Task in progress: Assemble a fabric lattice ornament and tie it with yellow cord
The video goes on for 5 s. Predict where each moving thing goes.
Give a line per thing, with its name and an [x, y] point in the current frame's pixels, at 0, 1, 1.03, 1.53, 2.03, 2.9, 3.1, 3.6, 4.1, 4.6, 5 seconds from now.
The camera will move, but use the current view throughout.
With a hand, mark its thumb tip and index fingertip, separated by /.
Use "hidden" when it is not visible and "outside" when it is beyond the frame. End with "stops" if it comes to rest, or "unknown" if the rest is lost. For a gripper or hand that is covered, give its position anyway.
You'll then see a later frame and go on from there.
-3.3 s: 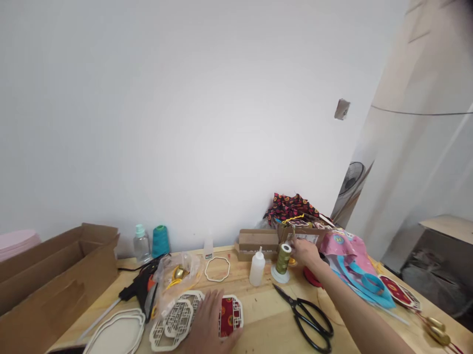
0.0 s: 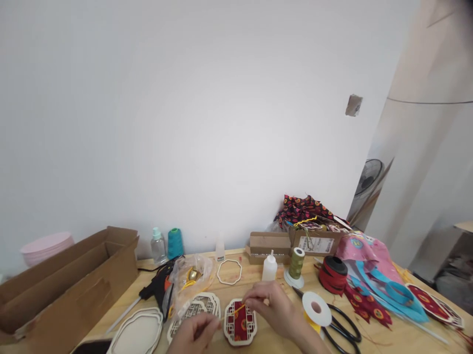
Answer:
wooden lattice ornament with red fabric: [240, 323] [240, 323] [240, 323] [243, 319] [234, 301] [244, 311] [238, 318] [238, 326] [233, 319] [237, 314] [237, 314]
yellow cord: [239, 308] [243, 298] [243, 295] [251, 293] [255, 296] [262, 299] [263, 300] [255, 304] [241, 307] stops
left hand: [225, 313]/[224, 332] [236, 304]/[238, 302] [236, 306]/[237, 299] [244, 344]/[241, 289] [240, 310]/[226, 276] [235, 305]/[221, 277] [233, 300]/[229, 282] [238, 307]/[234, 298] [231, 297]/[229, 297] [235, 298]/[229, 287] [233, 297]/[230, 288]
right hand: [243, 304]/[239, 309] [255, 297]/[251, 304] [258, 295]/[253, 302] [262, 295]/[258, 301] [250, 296]/[243, 296] [253, 294]/[249, 311] [250, 295]/[246, 310] [246, 303]/[241, 308] [245, 309]/[237, 305] stops

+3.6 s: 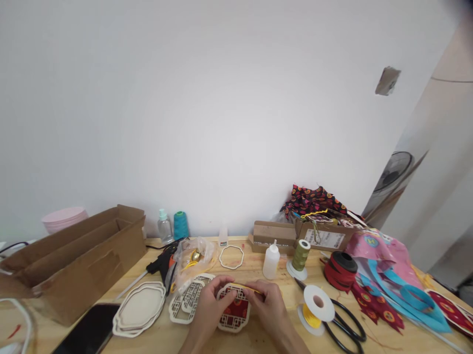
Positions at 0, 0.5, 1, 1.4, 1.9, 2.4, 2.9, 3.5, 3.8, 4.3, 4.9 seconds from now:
wooden lattice ornament with red fabric: [234, 308] [229, 301] [234, 297] [234, 296] [235, 289] [231, 284] [239, 305] [233, 298] [229, 298] [225, 299] [228, 287]
yellow cord: [253, 289] [239, 290] [238, 286] [237, 287] [239, 285] [251, 291] hidden hidden hidden hidden [243, 296]
left hand: [236, 290]/[233, 281] [230, 280]/[228, 279] [233, 281]/[229, 271] [232, 280]/[230, 271] [234, 282]/[233, 274] [235, 285]/[235, 275] [236, 282]/[234, 274] [226, 274]/[226, 269] [227, 274]/[231, 279] [216, 270]/[232, 284] [232, 294]/[232, 276]
right hand: [244, 287]/[239, 291] [242, 293]/[236, 287] [244, 291]/[240, 292] [244, 294]/[238, 290] [245, 292]/[237, 290] [247, 287]/[240, 289] [248, 286]/[240, 287] [246, 284]/[243, 283] [241, 285]/[239, 286] [232, 313]/[225, 304] [234, 305]/[233, 302]

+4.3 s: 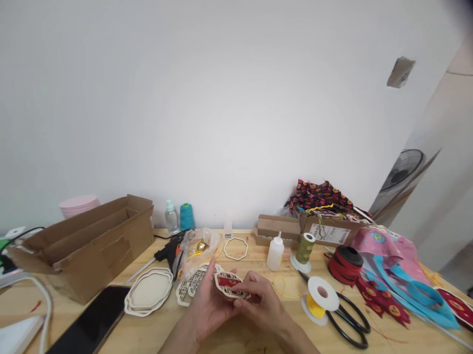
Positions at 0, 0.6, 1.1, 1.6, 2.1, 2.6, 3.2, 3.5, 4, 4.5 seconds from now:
wooden lattice ornament with red fabric: [231, 285] [233, 273] [240, 282] [242, 282] [242, 278] [242, 282] [242, 284] [240, 283] [241, 278] [244, 283]
left hand: [221, 258]/[237, 271] [237, 279]/[237, 263] [243, 274]/[241, 261] [244, 276]/[241, 259] [240, 277]/[235, 251] [242, 284]/[241, 256] [243, 286]/[243, 259] [235, 278]/[239, 257] [243, 285]/[242, 259] [244, 290]/[246, 261]
right hand: [237, 299]/[231, 290] [240, 290]/[238, 288] [244, 293]/[245, 288] [245, 290]/[247, 287] [242, 289]/[246, 286] [241, 299]/[245, 290] [239, 295]/[242, 290] [243, 284]/[240, 286] [241, 294]/[239, 294] [243, 298]/[245, 294]

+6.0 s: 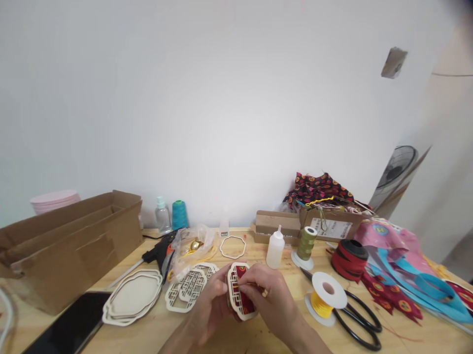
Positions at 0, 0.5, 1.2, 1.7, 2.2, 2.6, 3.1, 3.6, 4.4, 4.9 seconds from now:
wooden lattice ornament with red fabric: [242, 291] [241, 291] [236, 287] [229, 278] [230, 269] [228, 267] [227, 268] [236, 265] [231, 261] [236, 265]
yellow cord: [241, 284] [243, 286] [238, 284] [244, 284] [238, 273] [240, 275] [243, 283] [252, 274] [247, 278] [244, 295]
left hand: [233, 284]/[244, 268] [236, 287]/[242, 270] [234, 282]/[234, 270] [231, 275]/[229, 272] [220, 269]/[223, 246] [221, 269]/[216, 245] [224, 268]/[214, 251] [224, 261]/[219, 253] [218, 258]/[228, 245] [225, 262]/[236, 247]
right hand: [242, 285]/[236, 289] [240, 286]/[235, 291] [243, 281]/[237, 285] [243, 286]/[233, 282] [247, 274]/[237, 273] [245, 276]/[239, 276] [242, 283]/[236, 280] [253, 273]/[249, 273] [251, 276]/[248, 269] [247, 283]/[240, 278]

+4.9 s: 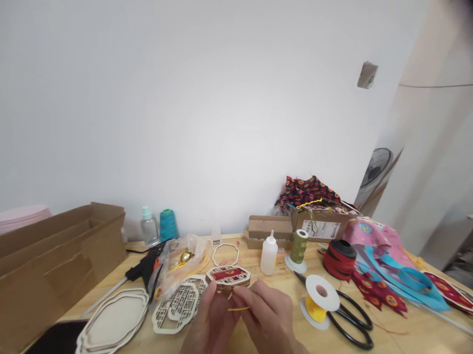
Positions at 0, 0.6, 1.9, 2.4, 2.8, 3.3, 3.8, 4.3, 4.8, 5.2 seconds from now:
wooden lattice ornament with red fabric: [229, 276] [235, 289] [229, 296] [234, 283] [229, 295] [232, 300] [233, 288] [232, 283] [233, 286] [231, 288]
yellow cord: [239, 309] [253, 309] [235, 346] [246, 320] [251, 301] [249, 300] [248, 297] [244, 302] [245, 297] [244, 296]
left hand: [218, 275]/[228, 257] [217, 273]/[221, 262] [219, 315]/[225, 315] [223, 303]/[225, 303] [228, 301]/[229, 303] [227, 308]/[230, 308] [231, 308]/[233, 305] [225, 306]/[227, 309] [223, 307]/[227, 305] [218, 313]/[222, 308]
right hand: [241, 296]/[233, 291] [251, 296]/[239, 297] [232, 326]/[235, 333] [243, 302]/[236, 304] [236, 287]/[235, 307] [237, 294]/[239, 308] [242, 298]/[242, 305] [242, 304]/[246, 309] [241, 302]/[245, 310] [236, 297]/[245, 309]

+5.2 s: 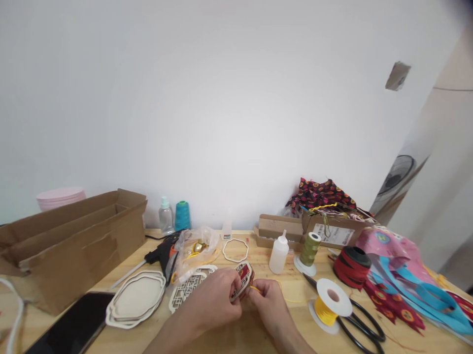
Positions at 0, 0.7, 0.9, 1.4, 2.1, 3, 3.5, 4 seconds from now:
wooden lattice ornament with red fabric: [242, 280] [244, 276] [247, 277] [247, 276] [245, 278] [239, 268] [242, 270] [237, 267]
yellow cord: [254, 289] [252, 295] [255, 290] [255, 289] [254, 289] [252, 284] [251, 289] [251, 303]
left hand: [229, 301]/[234, 298] [238, 298]/[240, 296] [238, 296]/[243, 297] [238, 297]/[242, 296] [236, 299]/[240, 297] [234, 288]/[235, 285] [235, 289]/[237, 288] [231, 281]/[233, 282]
right hand: [247, 290]/[255, 301] [251, 295]/[253, 301] [255, 291]/[260, 302] [252, 278]/[257, 298] [247, 292]/[247, 300] [250, 283]/[246, 286] [245, 285]/[239, 295] [266, 292]/[267, 299]

